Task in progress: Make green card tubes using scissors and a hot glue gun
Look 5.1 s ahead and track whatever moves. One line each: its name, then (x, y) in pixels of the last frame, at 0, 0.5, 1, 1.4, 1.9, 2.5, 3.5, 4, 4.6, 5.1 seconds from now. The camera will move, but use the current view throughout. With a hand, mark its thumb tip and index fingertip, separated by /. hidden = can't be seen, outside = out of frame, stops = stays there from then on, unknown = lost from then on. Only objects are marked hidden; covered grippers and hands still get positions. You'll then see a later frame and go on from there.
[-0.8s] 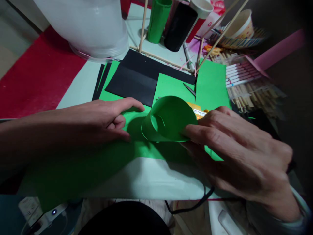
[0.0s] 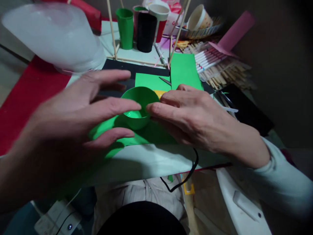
green card tube: (139, 108) (138, 108) (132, 110) (135, 109) (139, 110) (137, 117) hidden hidden hidden hidden
green card base sheet: (105, 145) (105, 145) (105, 145) (105, 145) (105, 145) (96, 145) hidden hidden hidden hidden
left hand: (127, 125)/(132, 108) (138, 125)/(132, 122) (126, 122)/(137, 115) (103, 159)/(106, 128) (99, 170)/(96, 144) (105, 133)/(100, 103) unknown
right hand: (163, 112)/(152, 116) (187, 91)/(178, 78) (130, 128)/(112, 81) (133, 127)/(117, 92) (132, 132)/(118, 92) unknown

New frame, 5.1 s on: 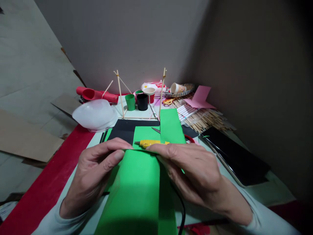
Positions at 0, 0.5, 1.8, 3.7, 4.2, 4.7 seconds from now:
green card tube: (133, 193) (139, 197) (133, 160) hidden hidden (76, 113)
green card base sheet: (165, 199) (180, 209) (178, 190) hidden hidden (118, 121)
red-handled scissors: (186, 138) (186, 138) (186, 138) (186, 138) (186, 138) (174, 140)
small green card rectangle: (171, 125) (171, 125) (171, 125) (171, 125) (180, 118) (180, 119)
left hand: (127, 148)/(130, 152) (132, 155)/(137, 160) (133, 177)/(141, 151) unknown
right hand: (162, 162)/(145, 154) (156, 161)/(144, 159) (153, 148)/(143, 131) (183, 144)/(181, 141) (190, 120)/(184, 114) (180, 144)/(184, 148)

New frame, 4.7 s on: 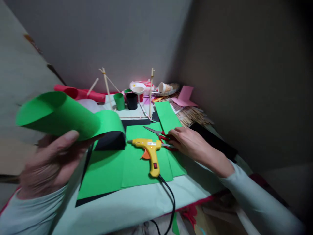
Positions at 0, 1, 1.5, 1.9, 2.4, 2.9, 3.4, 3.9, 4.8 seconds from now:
green card tube: (60, 116) (64, 120) (51, 123) (72, 134) (74, 133) (78, 133) (79, 134) (70, 140) (67, 151)
green card base sheet: (109, 122) (106, 120) (99, 120) (116, 123) (119, 122) (120, 121) (119, 122) (116, 125) (116, 131)
red-handled scissors: (163, 136) hidden (116, 157) (127, 151) (130, 148) (135, 148) (137, 150) (142, 149) (147, 149)
left hand: (75, 123)/(63, 108) (80, 127)/(65, 113) (81, 130)/(62, 117) (100, 142)/(87, 127) (101, 141)/(84, 126) (102, 139)/(83, 122) (104, 141)/(84, 123) (99, 147)/(89, 127) (104, 152)/(95, 124)
right hand: (169, 139)/(173, 142) (144, 125)/(143, 120) (108, 174)/(120, 163) (113, 161)/(124, 156) (118, 154)/(131, 157) (120, 154)/(133, 158) (124, 158)/(135, 162) (123, 158)/(138, 161) (130, 159)/(141, 162)

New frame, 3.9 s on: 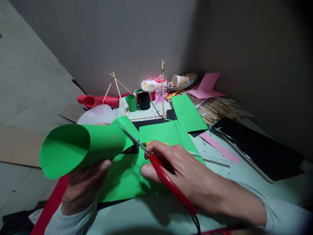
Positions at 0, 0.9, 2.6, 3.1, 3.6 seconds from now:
green card tube: (84, 148) (79, 160) hidden hidden (104, 168)
red-handled scissors: (154, 162) (157, 162) (160, 160) (164, 160) (165, 162)
left hand: (111, 154)/(102, 133) (115, 160)/(106, 130) unknown
right hand: (135, 168)/(154, 169) (143, 170)/(157, 171) (148, 161)/(156, 165) (148, 170)/(164, 167) (149, 171)/(167, 173)

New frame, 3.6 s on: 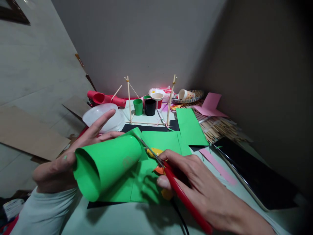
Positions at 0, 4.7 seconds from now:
red-handled scissors: (167, 170) (188, 140)
right hand: (152, 176)/(167, 181) (184, 145)/(183, 140)

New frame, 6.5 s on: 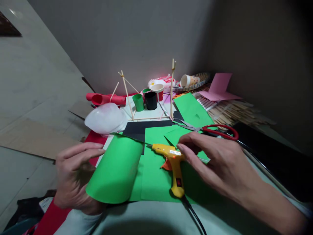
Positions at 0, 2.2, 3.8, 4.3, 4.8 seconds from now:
green card tube: (116, 170) (146, 148) (130, 162) (131, 161) (131, 160)
green card base sheet: (130, 137) (171, 145) (148, 144) (147, 138) (150, 141)
left hand: (104, 159)/(105, 154) (119, 152)/(109, 144) (140, 168)/(141, 166) unknown
right hand: (181, 147)/(181, 153) (156, 167)/(154, 127) (146, 178)/(145, 138) (156, 162)/(145, 137) (158, 154)/(141, 140)

